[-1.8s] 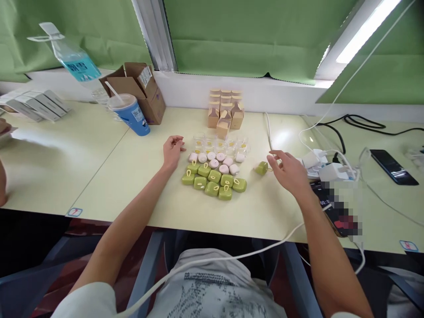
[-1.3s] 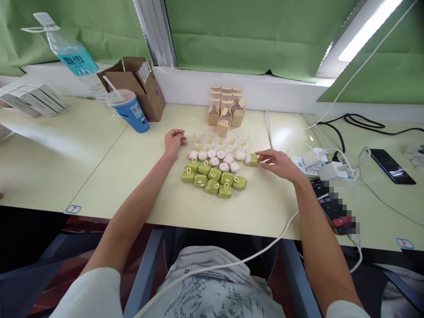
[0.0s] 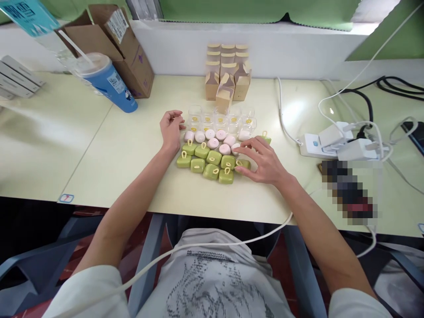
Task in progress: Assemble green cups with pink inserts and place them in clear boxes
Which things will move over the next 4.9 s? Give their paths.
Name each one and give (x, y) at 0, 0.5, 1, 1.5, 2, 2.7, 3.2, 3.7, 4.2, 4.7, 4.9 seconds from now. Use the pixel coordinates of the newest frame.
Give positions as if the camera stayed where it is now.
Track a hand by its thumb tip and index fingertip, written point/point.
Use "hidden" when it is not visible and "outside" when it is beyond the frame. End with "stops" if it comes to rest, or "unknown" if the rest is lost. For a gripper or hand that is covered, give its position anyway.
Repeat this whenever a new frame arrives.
green cup with yellow loop: (243, 164) (243, 164) (243, 164) (243, 169) (239, 160) (231, 145) (233, 151) (231, 155) (236, 149) (242, 150) (243, 151)
pale pink insert: (236, 148) (236, 148) (237, 150) (252, 136) (269, 126) (246, 148) (244, 152) (243, 154) (244, 156) (243, 160) (242, 161)
left hand: (182, 118)/(180, 115) (181, 123)/(182, 117) (175, 107)/(174, 121) (242, 181)/(249, 172) (248, 174)/(257, 165) (239, 162)/(234, 134) (240, 172)/(241, 141) (241, 173)/(241, 146) (238, 165)/(240, 142) (236, 164)/(245, 144) (236, 165)/(246, 145)
right hand: (235, 164)/(233, 154) (250, 145)/(249, 153) (247, 154)/(233, 151) (252, 145)/(249, 130) (265, 134)/(271, 116) (245, 158)/(248, 138) (240, 164)/(247, 143) (238, 167)/(241, 146) (236, 169)/(238, 147) (237, 163)/(237, 153) (238, 165)/(233, 158)

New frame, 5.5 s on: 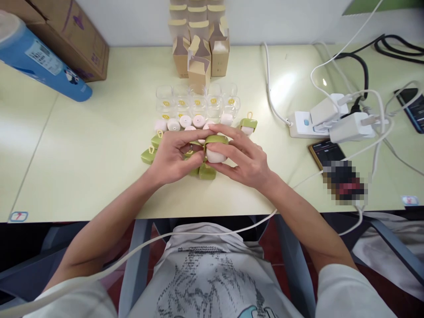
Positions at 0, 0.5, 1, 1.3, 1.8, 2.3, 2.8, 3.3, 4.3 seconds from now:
green cup with yellow loop: (215, 142) (213, 147) (220, 145) (219, 136) (207, 136) (237, 111) (277, 73) (262, 124) (260, 125)
pale pink insert: (215, 154) (215, 155) (217, 154) (222, 144) (216, 144) (247, 115) (287, 78) (261, 131) (260, 131)
left hand: (206, 155)/(220, 136) (203, 158)/(225, 146) (207, 163)/(219, 133) (211, 162)/(221, 124) (214, 146)/(211, 133) (164, 109)/(168, 100) (135, 93)/(132, 96) (143, 97)/(139, 96) (148, 98)/(142, 98)
right hand: (209, 162)/(203, 151) (209, 158)/(202, 149) (212, 163)/(203, 150) (217, 157)/(208, 132) (209, 160)/(206, 127) (244, 125)/(239, 97) (272, 75)/(273, 58) (259, 134)/(252, 115) (243, 130)/(244, 104)

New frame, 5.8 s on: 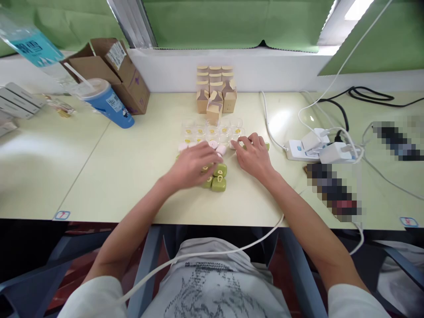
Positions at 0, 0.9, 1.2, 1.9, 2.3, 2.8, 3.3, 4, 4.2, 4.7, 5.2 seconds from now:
green cup with yellow loop: (219, 184) (235, 173) (241, 168) (223, 123) (223, 123) (225, 124) (226, 114) (224, 110) (225, 111) (225, 110) (227, 97)
pale pink insert: (235, 144) (254, 133) (262, 117) (230, 112) (230, 114) (229, 114) (226, 107) (224, 104) (225, 106) (225, 104) (214, 94)
left hand: (215, 163)/(218, 164) (231, 191)/(235, 195) (234, 175)/(246, 163) (229, 124)/(223, 114) (224, 120)/(218, 104) (225, 135)/(222, 104) (230, 131)/(228, 100) (228, 142)/(230, 97) (231, 103)/(220, 62) (227, 124)/(230, 96) (217, 114)/(215, 84)
right hand: (241, 151)/(231, 142) (245, 139)/(253, 125) (256, 124)/(260, 105) (227, 123)/(220, 112) (224, 122)/(221, 115) (224, 121)/(221, 116) (225, 118)/(228, 106) (231, 112)/(234, 115) (230, 113)/(236, 114) (223, 115)/(230, 113) (220, 119)/(219, 86)

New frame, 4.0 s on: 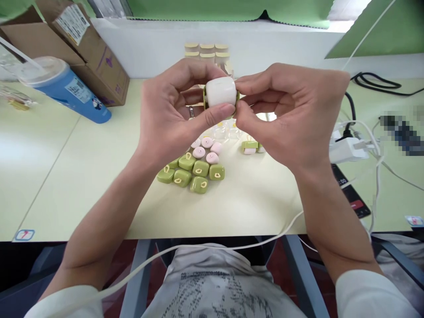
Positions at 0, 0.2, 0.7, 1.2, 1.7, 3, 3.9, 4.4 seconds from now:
green cup with yellow loop: (221, 101) (223, 103) (226, 100) (221, 79) (233, 82) (234, 146) stops
pale pink insert: (221, 92) (225, 95) (232, 91) (199, 72) (214, 80) hidden (233, 151) (237, 151)
left hand: (227, 147)/(228, 81) (233, 88)/(212, 16) (226, 121)/(229, 80) (211, 107)/(207, 60) (223, 107)/(203, 49) (205, 82)/(198, 64) (218, 93)/(208, 76) (216, 88)/(213, 77)
right hand: (231, 104)/(236, 108) (230, 105)/(239, 106) (220, 108)/(230, 105) (215, 114)/(213, 61) (223, 104)/(233, 68) (238, 150)/(235, 144) (240, 145)/(229, 139) (245, 142)/(237, 146)

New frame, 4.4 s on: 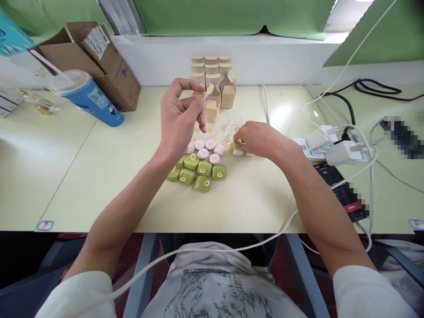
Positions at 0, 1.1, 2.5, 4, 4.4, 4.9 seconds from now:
pale pink insert: (219, 149) (219, 149) (219, 149) (241, 107) (255, 123) (268, 139)
right hand: (246, 144)/(238, 148) (259, 155)/(256, 148) (241, 142)/(240, 142) (238, 112)/(233, 103) (259, 110)/(257, 109) (262, 155)/(269, 147)

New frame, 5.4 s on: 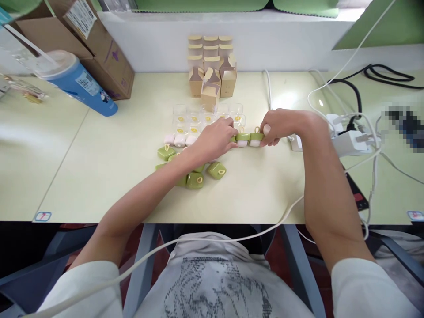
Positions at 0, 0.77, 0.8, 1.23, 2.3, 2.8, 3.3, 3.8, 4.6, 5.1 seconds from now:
green cup with pink insert: (242, 140) (235, 139) (234, 139) (235, 138) hidden (233, 138) stops
green cup with yellow loop: (256, 138) (248, 137) stops
pale pink insert: (255, 143) (247, 142) (247, 142) (247, 142) hidden (246, 141) stops
green cup with yellow loop: (232, 139) hidden hidden hidden hidden (218, 136) stops
green cup with yellow loop: (217, 170) (217, 170) (217, 170) (217, 170) (239, 154) (222, 97) (229, 97) (227, 97) (220, 94) (224, 93)
pale pink insert: (267, 129) (256, 127) (257, 127) (257, 127) (273, 75) (256, 70) (251, 69) (241, 91) (228, 85) (235, 86)
left hand: (234, 144)/(234, 139) (227, 139)/(225, 140) (227, 138)/(224, 139) (227, 138)/(224, 138) (239, 163)/(249, 151) (230, 115)/(231, 86) (236, 121)/(240, 87) (236, 118)/(237, 88) (241, 109)/(225, 81) (240, 117)/(218, 90)
right hand: (260, 147)/(268, 140) (251, 143)/(259, 140) (250, 144)/(259, 140) (248, 144)/(258, 139) (260, 95)/(262, 57) (249, 89)/(244, 64) (238, 85)/(245, 64) (230, 106)/(234, 86) (223, 96)/(224, 84) (229, 95)/(230, 78)

